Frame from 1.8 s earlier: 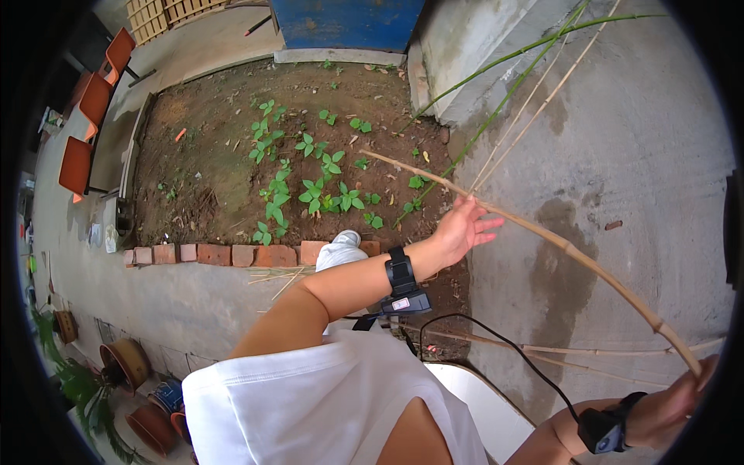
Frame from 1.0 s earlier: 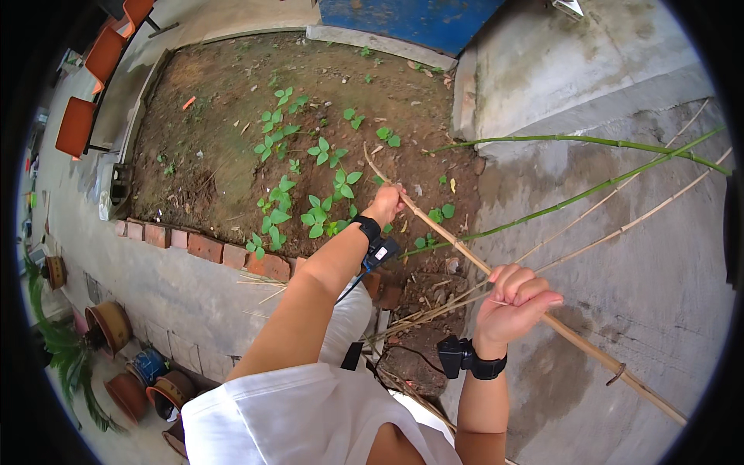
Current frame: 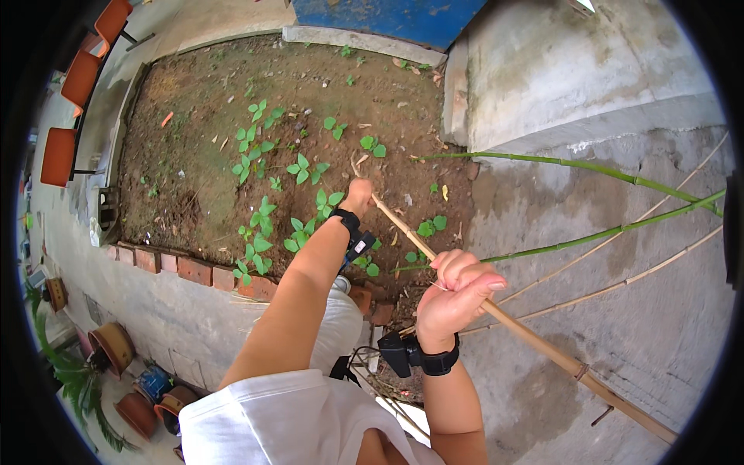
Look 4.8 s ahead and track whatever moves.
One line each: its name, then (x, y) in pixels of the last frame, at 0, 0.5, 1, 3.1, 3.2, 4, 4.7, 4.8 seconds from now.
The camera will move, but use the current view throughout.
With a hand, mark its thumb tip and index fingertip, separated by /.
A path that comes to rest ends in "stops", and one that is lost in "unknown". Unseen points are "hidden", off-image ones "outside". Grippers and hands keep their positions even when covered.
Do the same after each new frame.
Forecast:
thick dry bamboo pole: (453, 277) (471, 268) (509, 225) (465, 60) (473, 47) (488, 64) (423, 25) (518, 66)
left hand: (367, 181)/(371, 184) (367, 180)/(369, 181) (322, 218)/(326, 201) (462, 74)/(456, 66) (459, 74)/(453, 67) (467, 102)/(463, 101) (478, 110)/(471, 104) (487, 119)/(479, 113)
right hand: (503, 283)/(462, 288) (509, 256)/(472, 263) (460, 195)/(467, 190) (445, 451)/(455, 449) (449, 452)/(459, 451) (474, 453)/(480, 450) outside outside

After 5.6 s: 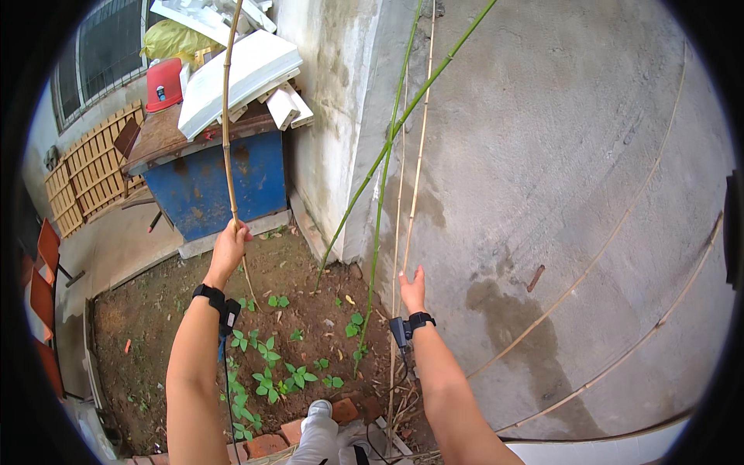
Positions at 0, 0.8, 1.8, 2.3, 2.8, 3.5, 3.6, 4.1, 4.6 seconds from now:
thick dry bamboo pole: (231, 198) (204, 208) (227, 285) (228, 275) (227, 263) (230, 263) (228, 262) (226, 256) (228, 227)
long dry bamboo pole: (415, 198) (478, 298) (463, 272) (341, 244) (303, 260) (292, 259) (290, 259) (276, 265) (269, 239)
left hand: (239, 230)/(239, 232) (221, 209)/(223, 212) (209, 217)/(211, 220) (216, 207)/(218, 211) (214, 197)/(218, 202) (217, 192)/(221, 197) (216, 191)/(220, 196) (215, 190)/(218, 195) (226, 187)/(229, 195)
right hand: (399, 275)/(416, 268) (480, 316)/(469, 313) (459, 222)/(454, 251) (335, 217)/(317, 240) (297, 207)/(284, 230) (286, 204)/(274, 226) (285, 205)/(273, 227) (269, 212)/(260, 234) (262, 217)/(254, 236)

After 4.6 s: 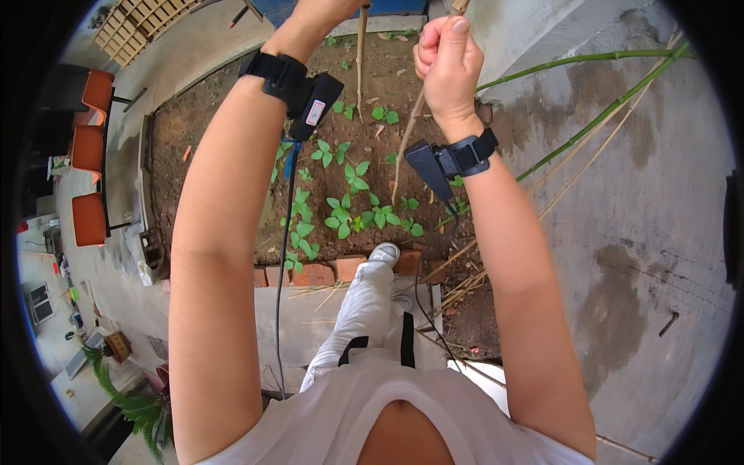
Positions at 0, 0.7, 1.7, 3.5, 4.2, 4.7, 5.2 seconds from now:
thick dry bamboo pole: (363, 23) outside outside (443, 32) (569, 23) (562, 57) (581, 112)
long dry bamboo pole: (436, 64) (427, 18) outside (467, 30) (565, 20) (573, 35) (498, 109)
left hand: outside outside outside (612, 19)/outside (603, 116)/(597, 40) (600, 141)/(609, 68) (551, 162)/(556, 61)
right hand: (457, 29)/(421, 55) (424, 38)/(396, 49) (425, 69)/(451, 27) unknown

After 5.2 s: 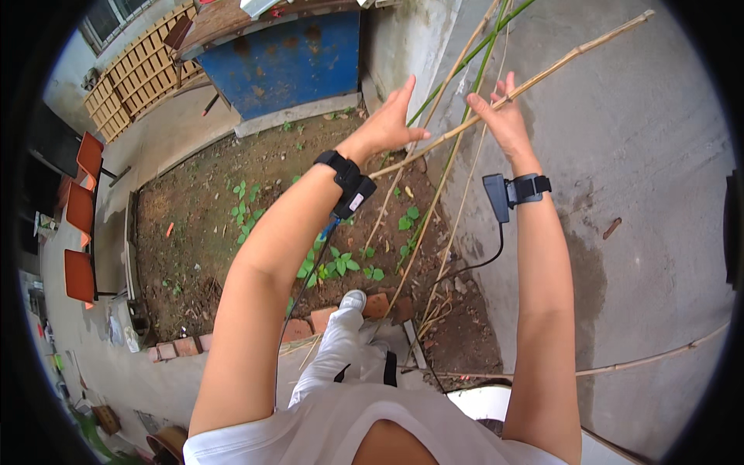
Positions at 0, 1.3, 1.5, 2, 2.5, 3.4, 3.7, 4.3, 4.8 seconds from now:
thick dry bamboo pole: (494, 107) (444, 136) (444, 136) (444, 136) (444, 136) (444, 136) (444, 136) hidden hidden
left hand: (427, 119)/(409, 60) (155, 381)/(143, 370) (151, 396)/(138, 384) (150, 390)/(142, 377) (150, 430)/(145, 420) (159, 457)/(156, 449) (155, 453)/(153, 446) (138, 454)/(137, 451) (91, 409)/(90, 405)
right hand: (477, 86)/(516, 68) (442, 322)/(436, 294) (428, 330)/(420, 304) (408, 376)/(410, 354) (346, 385)/(343, 364) (210, 388)/(205, 369) (164, 390)/(161, 375) (114, 385)/(114, 379) (93, 369)/(94, 364)

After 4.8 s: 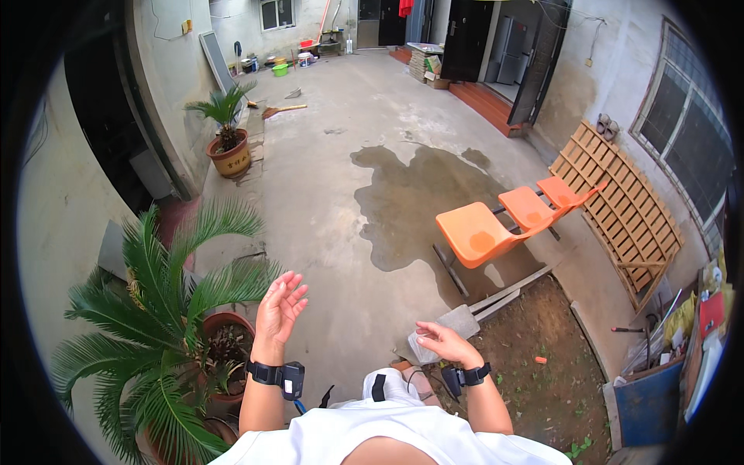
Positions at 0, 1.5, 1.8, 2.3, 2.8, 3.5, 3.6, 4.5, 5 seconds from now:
left hand: (284, 280)/(292, 270) (305, 103)/(312, 113) (261, 98)/(263, 104) (281, 73)/(280, 68) (294, 63)/(295, 62) (309, 57)/(310, 58) (315, 55)/(316, 56) (323, 52)/(324, 52) (315, 54)/(315, 55)
right hand: (420, 340)/(419, 324) (305, 99)/(305, 100) (281, 100)/(280, 106) (279, 85)/(280, 89) (307, 64)/(305, 71) (373, 65)/(370, 66) (375, 67)/(373, 67) (372, 55)/(371, 55) (371, 48)/(372, 49)

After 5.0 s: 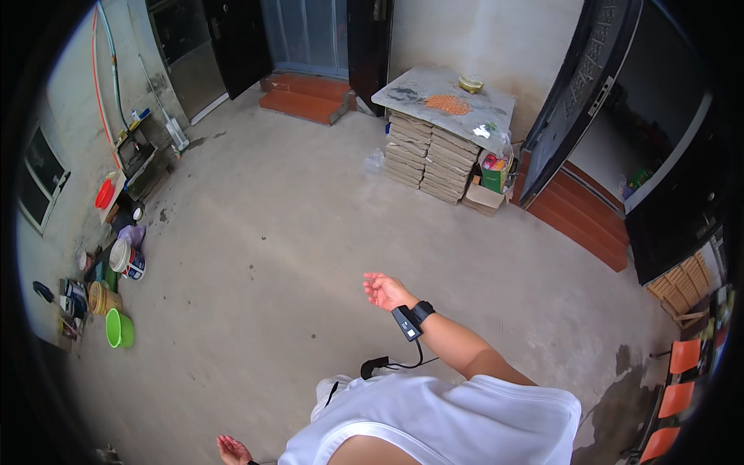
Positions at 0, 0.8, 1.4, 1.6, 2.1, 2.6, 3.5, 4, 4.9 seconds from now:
black security door: (239, 44) (239, 44) (239, 44) (239, 44) (239, 44) (233, 35) (241, 35) (219, 28) hidden
left hand: (216, 449)/(219, 447) (167, 233)/(169, 236) (124, 218)/(125, 224) (141, 158)/(142, 159) (150, 139)/(152, 140) (155, 117)/(156, 118) (174, 87)/(176, 87) (172, 85)/(174, 85) (178, 79)/(178, 81)
right hand: (368, 282)/(362, 273) (290, 143)/(287, 145) (247, 105)/(245, 107) (245, 94)/(243, 95) (228, 78)/(226, 80) (210, 72)/(212, 70) (230, 66)/(234, 63) (199, 58)/(200, 57) (162, 64)/(164, 65)

